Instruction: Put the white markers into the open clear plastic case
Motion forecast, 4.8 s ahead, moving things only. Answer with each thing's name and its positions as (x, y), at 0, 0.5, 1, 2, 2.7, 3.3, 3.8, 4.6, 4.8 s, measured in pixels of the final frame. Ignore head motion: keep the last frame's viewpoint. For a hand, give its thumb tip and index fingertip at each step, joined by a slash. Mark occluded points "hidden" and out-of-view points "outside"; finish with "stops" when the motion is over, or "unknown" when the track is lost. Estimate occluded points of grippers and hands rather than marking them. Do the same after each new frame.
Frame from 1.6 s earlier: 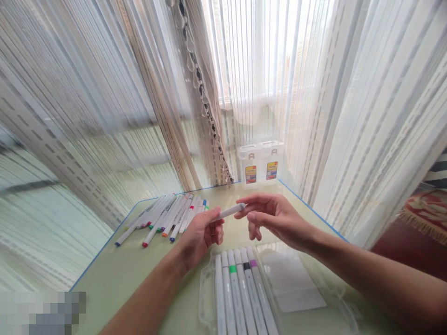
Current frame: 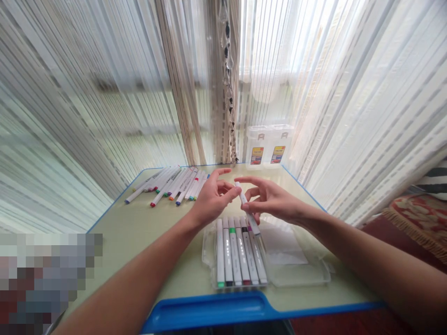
white marker with grey ends: (247, 208) (262, 228) (268, 234) (262, 238) (267, 244) (268, 247) (262, 230) (264, 243) (264, 243)
left hand: (243, 190)/(233, 173) (239, 192)/(240, 193) (284, 297)/(282, 271) (281, 279)/(261, 279) unknown
right hand: (242, 208)/(233, 182) (253, 208)/(251, 201) (262, 218)/(259, 212) (260, 227)/(261, 219) (261, 232)/(263, 221) (262, 233)/(261, 223) (259, 229)/(260, 223) (250, 192)/(256, 197) (250, 192)/(255, 197)

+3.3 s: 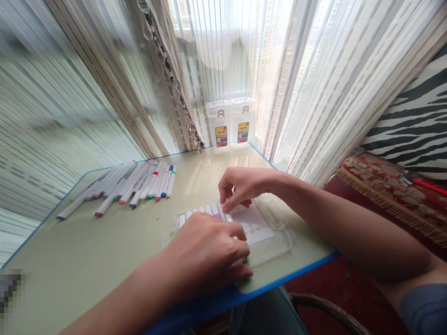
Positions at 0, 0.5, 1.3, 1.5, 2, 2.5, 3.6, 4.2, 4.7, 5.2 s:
white marker with grey ends: (234, 233) (227, 217) (230, 229) stops
white marker with green band: (171, 183) (171, 183) (171, 183) (171, 177) (186, 173) (182, 172) (188, 167) (194, 167) (199, 165) (197, 169)
left hand: (251, 269)/(238, 259) (247, 275)/(237, 264) (174, 185)/(170, 185) (173, 184)/(171, 182) (173, 186)/(184, 185) (200, 178)/(209, 184) (169, 167)/(184, 162) (161, 159)/(178, 154) (173, 161)/(179, 154) (169, 160)/(176, 165)
right hand: (226, 220)/(228, 209) (224, 217)/(227, 209) (211, 179)/(221, 183) (212, 179)/(220, 183) (204, 175)/(216, 182) (176, 177)/(180, 183) (197, 170)/(190, 178) (197, 170)/(199, 174) (198, 170)/(198, 165) (197, 171)/(197, 169)

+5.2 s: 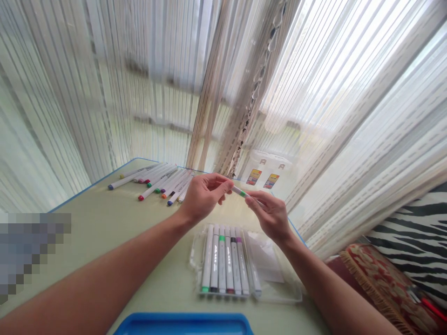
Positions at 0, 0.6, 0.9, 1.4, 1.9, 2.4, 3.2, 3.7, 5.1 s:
white marker with green band: (250, 198) (250, 200) (249, 201) (247, 203) (247, 204) (251, 205) (252, 200) (246, 203) (244, 208)
left hand: (237, 184)/(235, 188) (237, 189)/(236, 192) (237, 193)/(236, 195) (239, 202)/(237, 199) (241, 204)/(238, 200) (236, 196)/(238, 195) (238, 193)/(238, 190) (238, 203)/(235, 202) (242, 210)/(241, 207)
right hand: (246, 199)/(244, 197) (246, 200)/(243, 201) (244, 202)/(241, 200) (241, 205)/(239, 201) (240, 206)/(238, 203) (247, 203)/(245, 210) (248, 199)/(243, 198) (239, 205)/(238, 203) (239, 209)/(240, 208)

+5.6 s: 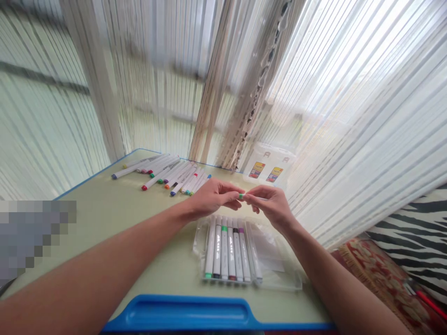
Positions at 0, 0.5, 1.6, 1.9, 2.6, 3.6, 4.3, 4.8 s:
white marker with green band: (249, 198) (250, 195) (248, 198) (250, 197) (246, 194) (239, 186) (245, 188) (248, 183)
left hand: (245, 197)/(249, 196) (243, 196)/(241, 191) (245, 191)/(245, 199) (243, 192)/(245, 198) (240, 186)/(238, 193) (229, 177)/(229, 182) (237, 182)/(236, 187) (234, 180)/(238, 178)
right hand: (244, 197)/(247, 198) (247, 194)/(247, 197) (242, 200)/(243, 200) (244, 194)/(247, 201) (244, 198)/(243, 195) (252, 195)/(247, 185) (249, 190)/(248, 188) (259, 181)/(254, 184)

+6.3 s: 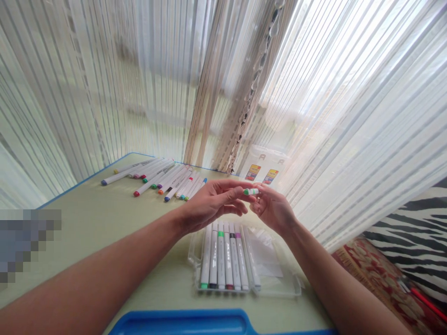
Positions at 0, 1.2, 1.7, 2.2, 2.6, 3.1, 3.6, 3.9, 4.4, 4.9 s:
white marker with green band: (256, 192) (237, 195) (234, 188) (236, 183) (241, 180) (238, 183) (236, 187) (237, 183) (244, 183) (248, 187)
left hand: (245, 192)/(255, 188) (239, 198)/(235, 198) (233, 185)/(228, 193) (228, 180)/(226, 184) (221, 176)/(224, 175) (225, 178)/(223, 179) (231, 182)/(230, 186) (221, 172)/(226, 180) (229, 183)/(234, 178) (238, 186)/(243, 187)
right hand: (256, 187)/(256, 188) (243, 198)/(241, 195) (258, 186)/(248, 182) (254, 187)/(250, 182) (258, 184)/(254, 181) (255, 186)/(251, 182) (250, 190)/(246, 187) (257, 184)/(248, 184) (262, 181)/(253, 183) (263, 180)/(256, 181)

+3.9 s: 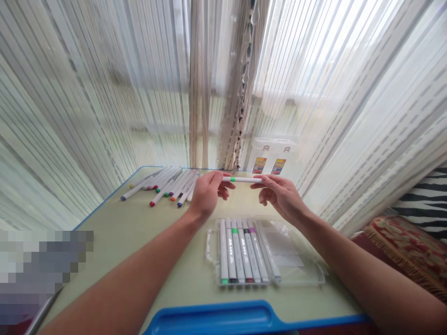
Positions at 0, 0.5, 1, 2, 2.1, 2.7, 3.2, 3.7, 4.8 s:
white marker with green band: (243, 180) (249, 178) (254, 182) (243, 188) (244, 187) (247, 196) (241, 185) (248, 179) (246, 193)
left hand: (225, 171)/(231, 178) (234, 181)/(239, 175) (243, 183)/(249, 182) (242, 188)/(237, 190) (243, 190)/(236, 191) (252, 199)/(245, 203) (238, 183)/(236, 188) (232, 177)/(236, 176) (248, 196)/(239, 197)
right hand: (263, 177)/(254, 179) (267, 173)/(260, 177) (269, 172)/(262, 174) (261, 178)/(259, 184) (260, 181)/(261, 187) (248, 198)/(253, 197) (259, 181)/(251, 182) (264, 173)/(260, 178) (251, 192)/(256, 191)

